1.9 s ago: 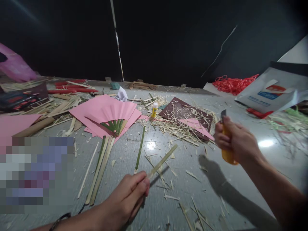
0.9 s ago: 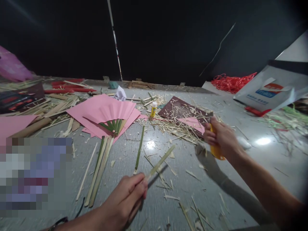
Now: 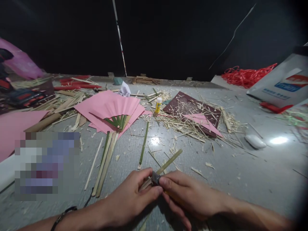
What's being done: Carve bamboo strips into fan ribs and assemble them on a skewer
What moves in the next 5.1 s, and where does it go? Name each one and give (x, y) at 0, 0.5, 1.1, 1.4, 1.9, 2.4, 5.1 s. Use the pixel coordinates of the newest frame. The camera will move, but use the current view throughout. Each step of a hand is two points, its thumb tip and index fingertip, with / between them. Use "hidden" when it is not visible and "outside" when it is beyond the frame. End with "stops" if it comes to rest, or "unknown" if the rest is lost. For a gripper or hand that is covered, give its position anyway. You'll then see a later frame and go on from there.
short flat bamboo strip: (160, 171) (159, 170) (156, 169) (155, 171) (157, 170) (154, 170) (151, 169)
yellow utility knife: (174, 192) (174, 189) (181, 173) (175, 181) (172, 191) (172, 183) hidden
left hand: (164, 190)/(157, 194) (167, 182)/(164, 199) (162, 172)/(156, 193) (156, 172)/(153, 189) (165, 189)/(158, 192) (163, 175)/(161, 193) (151, 170)/(153, 192)
right hand: (157, 177)/(169, 208) (159, 176)/(167, 202) (173, 155)/(173, 177) (162, 164)/(167, 188) (158, 177)/(164, 203) (162, 166)/(166, 189) unknown

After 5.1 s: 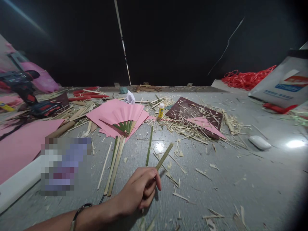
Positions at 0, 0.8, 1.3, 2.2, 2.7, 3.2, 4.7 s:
short flat bamboo strip: (157, 168) (158, 167) (157, 166) (159, 168) (158, 170) (161, 171) (143, 163)
yellow utility knife: hidden hidden hidden (182, 190) (184, 185) (185, 183) (191, 166)
left hand: (158, 169)/(160, 189) (156, 168)/(159, 188) (157, 168)/(160, 188) (166, 181)/(162, 184) (167, 176)/(159, 190) (167, 180)/(162, 185) (152, 162)/(155, 163)

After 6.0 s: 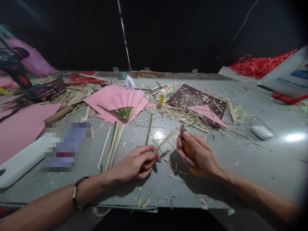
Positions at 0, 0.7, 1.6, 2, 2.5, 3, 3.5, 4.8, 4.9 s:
short flat bamboo strip: (156, 151) (161, 156) (157, 148) (160, 152) (159, 151) (159, 152) (159, 155) (155, 154) (154, 157)
yellow utility knife: (190, 152) (181, 176) (198, 146) (177, 173) (174, 169) (195, 150) (179, 175) (181, 168) (178, 171)
left hand: (158, 153)/(158, 161) (167, 170)/(163, 178) (164, 159)/(155, 171) (168, 170)/(157, 178) (168, 163)/(160, 179) (160, 155)/(159, 166) (166, 167)/(157, 169) (158, 160)/(156, 165) (161, 161)/(156, 167)
right hand: (180, 132)/(179, 147) (162, 160)/(171, 181) (192, 125)/(195, 142) (159, 160)/(170, 177) (162, 147)/(167, 165) (184, 132)/(188, 150) (160, 157)/(171, 177) (164, 151)/(173, 172) (161, 154)/(171, 174)

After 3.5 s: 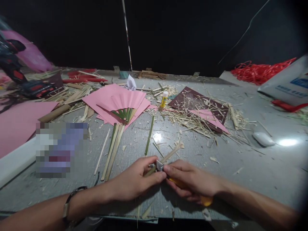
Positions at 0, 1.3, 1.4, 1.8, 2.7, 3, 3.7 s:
short flat bamboo strip: (161, 162) (157, 160) (156, 164) (157, 161) (150, 172) (152, 167) (150, 171)
yellow utility knife: (183, 185) (185, 177) (182, 181) (187, 174) (192, 159) (182, 160) (180, 185)
left hand: (168, 175)/(159, 176) (160, 167)/(158, 173) (163, 169)/(158, 174) (164, 160)/(158, 176) (158, 169)/(163, 177) (161, 166)/(160, 173) (170, 179)/(164, 180)
right hand: (162, 165)/(174, 187) (167, 158)/(175, 180) (164, 162)/(174, 183) (169, 152)/(177, 173) (170, 143)/(178, 154) (164, 149)/(173, 161) (161, 168)/(169, 186)

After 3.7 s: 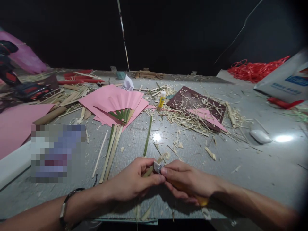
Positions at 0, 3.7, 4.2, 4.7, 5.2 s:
short flat bamboo strip: (148, 172) hidden hidden (145, 179) (152, 170)
yellow utility knife: (179, 185) hidden hidden hidden (186, 180)

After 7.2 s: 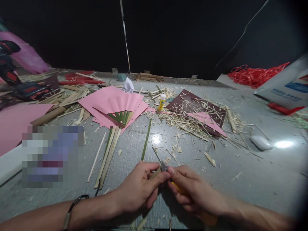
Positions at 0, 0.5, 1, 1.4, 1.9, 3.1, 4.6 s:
yellow utility knife: (184, 192) (212, 145) (191, 184) (186, 192) (199, 168) (183, 185) (206, 157)
left hand: (172, 173)/(163, 186) (169, 168)/(162, 187) (165, 171)/(164, 179) (173, 178)/(164, 185) (169, 168)/(165, 182) (171, 171)/(165, 190) (168, 170)/(159, 192)
right hand: (166, 165)/(173, 188) (204, 125)/(203, 141) (170, 162)/(178, 182) (164, 170)/(173, 193) (184, 141)/(190, 162) (176, 149)/(179, 170) (194, 130)/(192, 147)

